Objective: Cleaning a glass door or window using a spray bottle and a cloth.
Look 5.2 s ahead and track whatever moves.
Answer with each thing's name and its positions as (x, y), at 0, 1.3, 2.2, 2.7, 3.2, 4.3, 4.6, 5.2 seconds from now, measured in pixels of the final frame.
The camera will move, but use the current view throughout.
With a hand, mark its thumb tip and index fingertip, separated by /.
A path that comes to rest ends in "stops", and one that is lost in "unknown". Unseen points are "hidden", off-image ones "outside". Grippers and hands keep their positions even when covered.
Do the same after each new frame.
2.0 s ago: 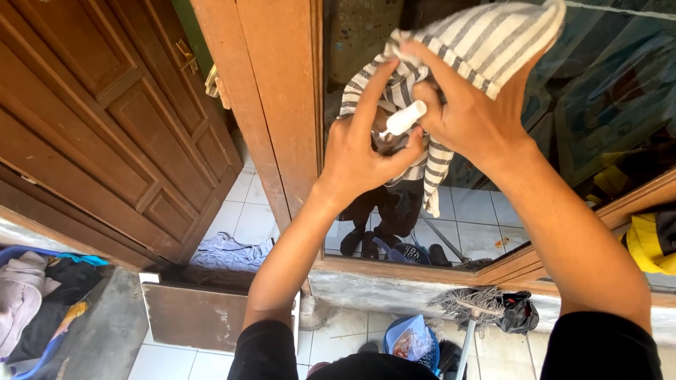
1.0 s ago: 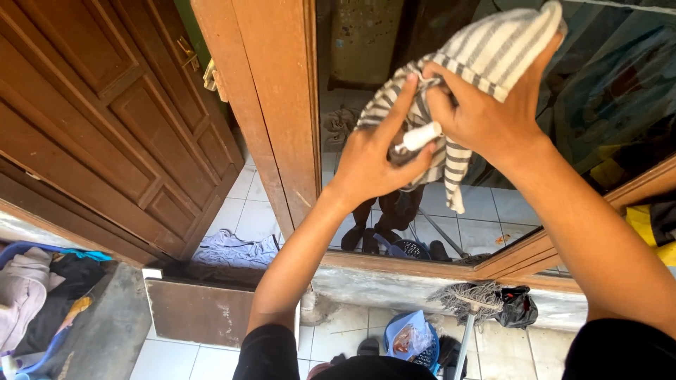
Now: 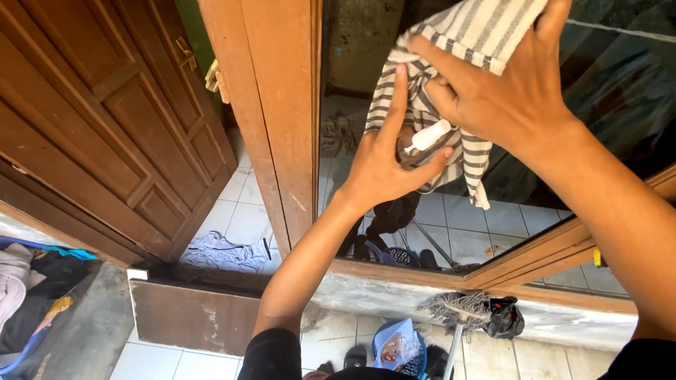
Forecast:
grey and white striped cloth: (449, 74) (456, 91) (447, 103) (449, 97) (399, 131) (407, 143) (414, 168) (444, 158)
small clear spray bottle with white nozzle: (420, 142) (417, 146) (412, 149) (378, 185) (342, 225) (363, 317) (347, 315) (404, 221)
left hand: (441, 152)/(394, 68) (438, 156)/(403, 80) (430, 158)/(395, 82) (402, 186)/(365, 121) (367, 223)/(325, 162) (383, 312)/(366, 275) (369, 312)/(357, 280) (426, 222)/(426, 198)
right hand: (455, 80)/(434, 56) (472, 93)/(452, 73) (454, 116)/(439, 91) (438, 112)/(426, 66) (390, 139)/(373, 104) (460, 124)/(475, 81) (436, 154)/(456, 106) (477, 129)/(484, 96)

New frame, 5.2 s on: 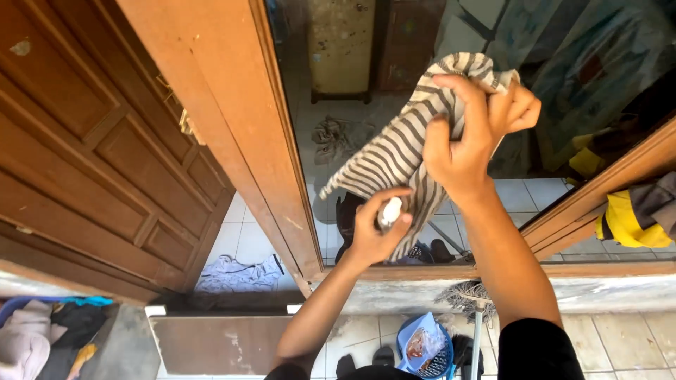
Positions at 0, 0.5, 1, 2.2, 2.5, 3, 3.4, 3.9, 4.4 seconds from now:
grey and white striped cloth: (412, 148) (423, 135) (417, 136) (414, 169) (426, 134) (411, 150) (411, 156) (403, 170) (406, 169)
small clear spray bottle with white nozzle: (389, 214) (389, 179) (380, 176) (375, 160) (377, 165) (376, 163) (374, 160) (378, 168) (374, 175)
left hand: (410, 212)/(407, 189) (413, 177)/(405, 166) (401, 171)/(391, 150) (397, 154)/(389, 136) (400, 159)/(389, 138) (401, 160)/(391, 138) (399, 157)/(390, 135) (406, 164)/(392, 128) (406, 174)/(377, 125)
right hand: (439, 115)/(437, 82) (442, 107)/(447, 74) (434, 112)/(456, 67) (427, 121)/(419, 100) (452, 107)/(454, 59) (445, 104)/(441, 64) (442, 112)/(442, 72) (416, 139)/(420, 93) (448, 107)/(446, 69)

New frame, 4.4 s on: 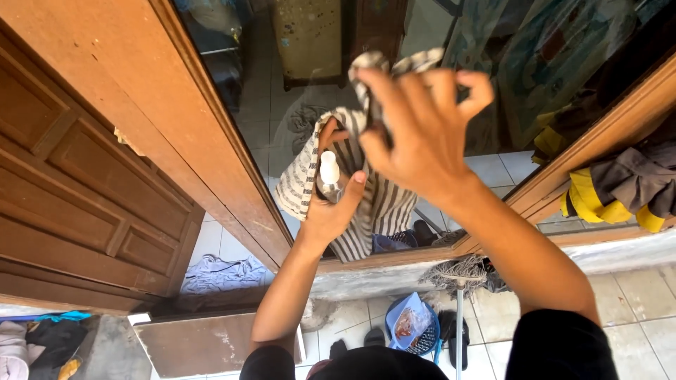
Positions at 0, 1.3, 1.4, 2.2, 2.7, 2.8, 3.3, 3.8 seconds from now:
grey and white striped cloth: (359, 169) (361, 141) (367, 153) (428, 230) (531, 180) (588, 116) (540, 56) (397, 111)
small clear spray bottle with white nozzle: (330, 176) (359, 124) (386, 152) (422, 209) (407, 341) (385, 347) (322, 309) (314, 295)
left hand: (361, 173)/(328, 125) (377, 162)/(397, 143) (398, 155)/(369, 106) (433, 207)/(434, 193) (425, 328)/(419, 300) (408, 333)/(402, 308) (345, 297)/(343, 283) (334, 283)/(334, 275)
right hand: (395, 103)/(385, 65) (438, 254)/(448, 224) (442, 286)/(447, 259) (448, 307)/(439, 284) (545, 209)/(602, 153) (568, 134)/(663, 109) (356, 190)/(339, 157) (359, 104)/(370, 84)

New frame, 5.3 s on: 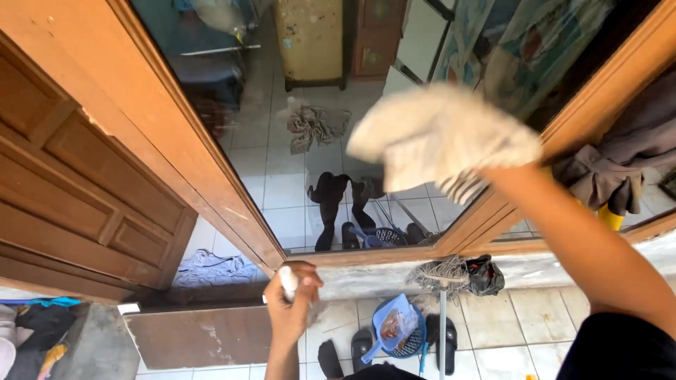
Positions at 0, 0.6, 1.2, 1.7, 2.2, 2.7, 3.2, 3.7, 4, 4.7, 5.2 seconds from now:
grey and white striped cloth: (444, 137) (480, 33) (393, 61) (399, 72) (353, 286) (401, 302) (412, 313) (295, 274) (280, 241) (335, 156) (303, 85)
small clear spray bottle with white nozzle: (293, 288) (297, 286) (298, 281) (304, 296) (351, 319) (405, 343) (482, 318) (476, 274) (442, 241) (441, 40) (504, 77)
left hand: (312, 275)/(313, 269) (310, 279)/(317, 274) (308, 273)/(315, 272) (312, 287)/(317, 290) (361, 294)/(358, 284) (373, 325)/(403, 308) (419, 329)/(417, 310) (353, 264)/(342, 249) (325, 216)/(323, 199) (370, 176)/(375, 141) (355, 115)/(334, 60)
right hand: (408, 155)/(414, 134) (485, 55)/(512, 55) (300, 98)/(283, 56) (344, 81)/(356, 42) (364, 284)/(350, 278) (403, 351)/(416, 325) (478, 329)/(475, 300) (517, 229)/(478, 283) (487, 195)/(440, 251) outside/(434, 65) (572, 48)/(480, 81)

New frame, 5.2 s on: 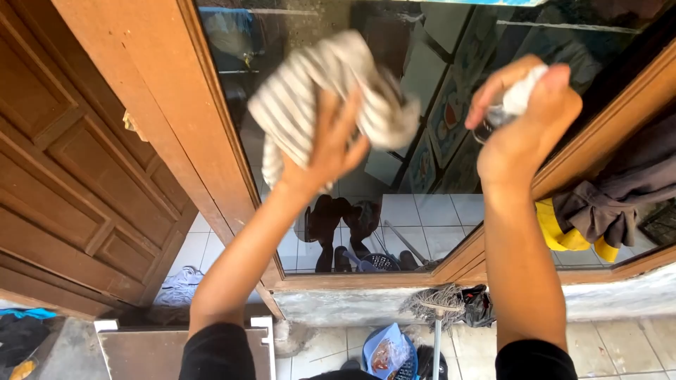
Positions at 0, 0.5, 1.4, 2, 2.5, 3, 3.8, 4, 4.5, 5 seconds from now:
grey and white striped cloth: (322, 106) (312, 80) (406, 59) (394, 58) (400, 64) (286, 85) (295, 51) (432, 123) (274, 57) (432, 129)
small clear spray bottle with white nozzle: (505, 108) (515, 223) (436, 273) (419, 280) (419, 289) (427, 301) (412, 293) (391, 292) (380, 292) (380, 283)
left hand: (367, 135)/(353, 85) (366, 86)/(354, 36) (430, 67)/(425, 12) (494, 133)/(462, 38) (459, 124)/(402, 28) (365, 112)/(310, 35) (399, 70)/(343, 23) (461, 181)/(446, 103) (401, 120)/(348, 65) (457, 166)/(452, 93)
right hand: (562, 87)/(482, 111) (579, 242)/(489, 214) (463, 258)/(423, 276) (437, 262)/(407, 284) (433, 270)/(407, 295) (438, 278)/(416, 306) (423, 265)/(405, 297) (397, 267)/(385, 299) (389, 267)/(373, 297) (389, 256)/(372, 285)

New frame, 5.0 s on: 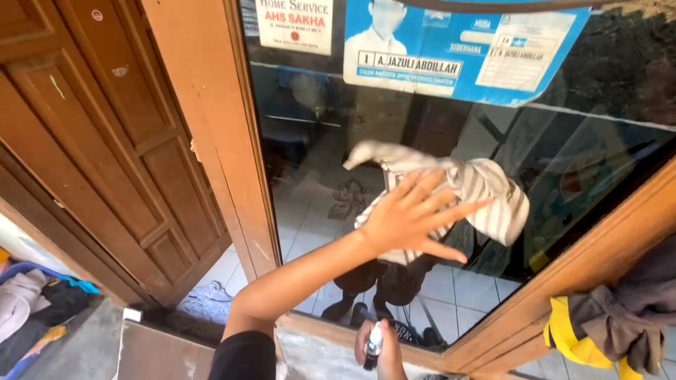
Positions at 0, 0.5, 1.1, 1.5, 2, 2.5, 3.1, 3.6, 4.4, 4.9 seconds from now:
grey and white striped cloth: (444, 198) (419, 116) (500, 227) (411, 150) (355, 141) (354, 150) (406, 236) (371, 238) (278, 144) (407, 172)
small clear spray bottle with white nozzle: (373, 346) (377, 363) outside outside outside (380, 377) (360, 376) (372, 359) (359, 365) (383, 376)
left hand: (463, 241)/(468, 169) (484, 179)/(458, 97) (512, 265)/(517, 220) (459, 195)/(460, 178) (388, 167)/(376, 135) (388, 190)/(398, 173) (411, 231)/(420, 195) (362, 249)/(371, 236) (325, 166)/(290, 144) (401, 180)/(396, 181)
right hand: (388, 319)/(365, 346) (389, 335)/(368, 365) (424, 356)/outside (425, 364)/outside (406, 358)/outside (400, 356)/(369, 379) (376, 353)/outside (391, 336)/(362, 359) (378, 340)/(351, 365) (403, 352)/(373, 375)

